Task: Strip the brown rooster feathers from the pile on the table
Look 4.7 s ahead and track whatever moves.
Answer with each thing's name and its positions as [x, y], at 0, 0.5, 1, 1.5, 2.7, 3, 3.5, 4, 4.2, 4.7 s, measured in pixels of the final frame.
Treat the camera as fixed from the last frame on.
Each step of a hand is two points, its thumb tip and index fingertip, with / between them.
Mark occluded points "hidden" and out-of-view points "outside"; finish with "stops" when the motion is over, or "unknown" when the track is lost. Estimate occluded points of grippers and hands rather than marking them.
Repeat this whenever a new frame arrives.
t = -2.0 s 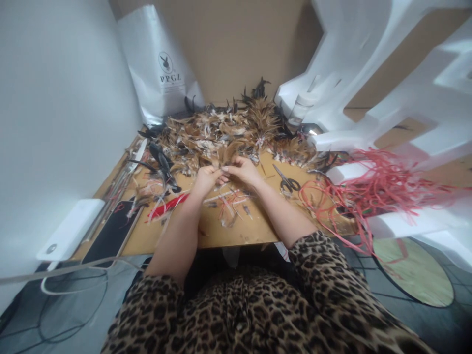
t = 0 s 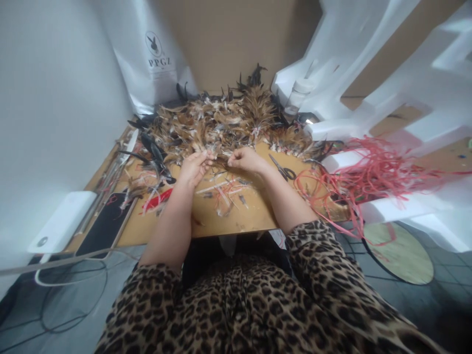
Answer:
bunch of brown rooster feathers: [204, 142] [202, 142] [205, 141] [205, 142] [205, 142] [205, 141] [208, 143] [224, 153] [228, 155] [229, 157]
single brown rooster feather: [223, 160] [222, 161] [231, 157] [227, 159] [219, 177] [229, 166] [222, 162] hidden hidden hidden
left hand: [209, 152]/[210, 153] [209, 152]/[210, 153] [211, 152]/[212, 154] [211, 152]/[212, 154] [210, 151]/[211, 152] [211, 152]/[213, 153] [214, 154]/[215, 155] [225, 165]/[224, 169] [228, 167]/[226, 172] [225, 167]/[221, 174]
right hand: [229, 165]/[229, 166] [225, 164]/[227, 165] [237, 151]/[239, 150] [236, 162]/[233, 161] [225, 178]/[227, 178] [232, 150]/[234, 154] [228, 166]/[227, 168] [230, 167]/[228, 168] stops

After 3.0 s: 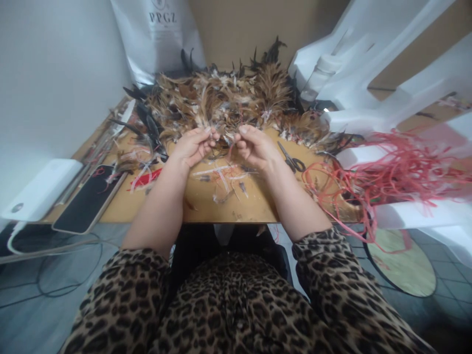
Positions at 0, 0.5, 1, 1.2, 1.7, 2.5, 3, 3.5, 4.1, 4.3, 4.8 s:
bunch of brown rooster feathers: [207, 114] [210, 117] [227, 131] [232, 134] [233, 137] [253, 139] [236, 135] [249, 135] [235, 123] [231, 135] [234, 118]
left hand: [212, 129]/[214, 130] [215, 132]/[217, 133] [227, 145]/[226, 151] [230, 148]/[227, 154] [227, 149]/[221, 157] [238, 155]/[233, 163] [225, 146]/[227, 153] [236, 149]/[232, 156] [227, 141]/[224, 147] [229, 159]/[225, 164] [231, 142]/[227, 147]
right hand: [237, 127]/[238, 133] [231, 147]/[230, 150] [232, 148]/[230, 150] stops

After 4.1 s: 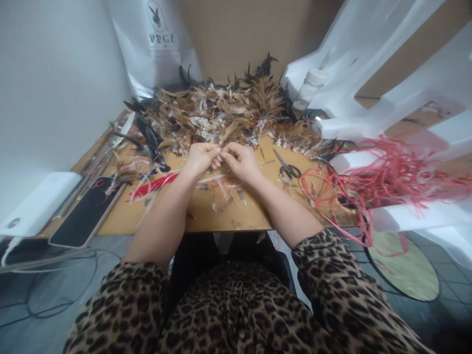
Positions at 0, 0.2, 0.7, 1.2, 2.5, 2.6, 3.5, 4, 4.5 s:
bunch of brown rooster feathers: [232, 134] [229, 145] [231, 130] [235, 130] [234, 144] [234, 144] [232, 147] stops
left hand: [224, 151]/[222, 157] [227, 167]/[223, 173] [228, 152]/[225, 157] [233, 155]/[230, 159] [229, 153]/[227, 156] [229, 155]/[227, 156] [231, 157]/[227, 157] stops
right hand: [223, 154]/[224, 160] [227, 160]/[227, 162] [228, 150]/[228, 147] [232, 144]/[238, 149] [226, 153]/[232, 158] [226, 153]/[233, 158] [232, 150]/[231, 150] [232, 156]/[229, 158] [234, 155]/[230, 152]

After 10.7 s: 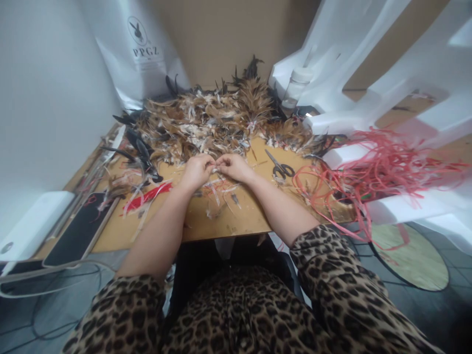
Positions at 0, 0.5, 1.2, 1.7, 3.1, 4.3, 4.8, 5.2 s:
right hand: [217, 169]/[216, 167] [219, 168]/[217, 169] [219, 167]/[217, 168] [218, 168]/[217, 168] [220, 167]/[218, 167] [218, 165]/[215, 161] [219, 164]/[216, 164] [221, 162]/[215, 156]

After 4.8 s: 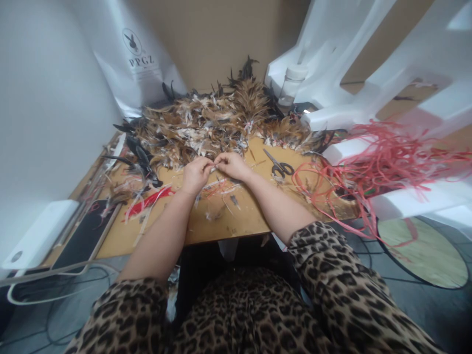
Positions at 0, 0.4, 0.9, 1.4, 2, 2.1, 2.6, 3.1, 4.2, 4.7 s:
bunch of brown rooster feathers: [214, 161] [213, 161] [214, 162] [216, 161] [218, 159] [218, 159] [216, 151] [218, 142] [215, 146] [216, 146]
left hand: [212, 166]/[214, 166] [211, 166]/[213, 166] [211, 165]/[213, 166] [211, 167]/[212, 167] [212, 168]/[211, 169] [212, 164]/[210, 166] [210, 161]/[206, 159] [211, 156]/[208, 155] [209, 155]/[205, 159] [209, 155]/[204, 159]
right hand: [217, 166]/[215, 166] [218, 164]/[213, 159] [218, 164]/[216, 166] [223, 161]/[221, 164] [226, 159]/[225, 162] [226, 158]/[225, 161] [224, 149]/[224, 148] [214, 150]/[219, 156] [211, 159]/[218, 161] [210, 160]/[215, 163]

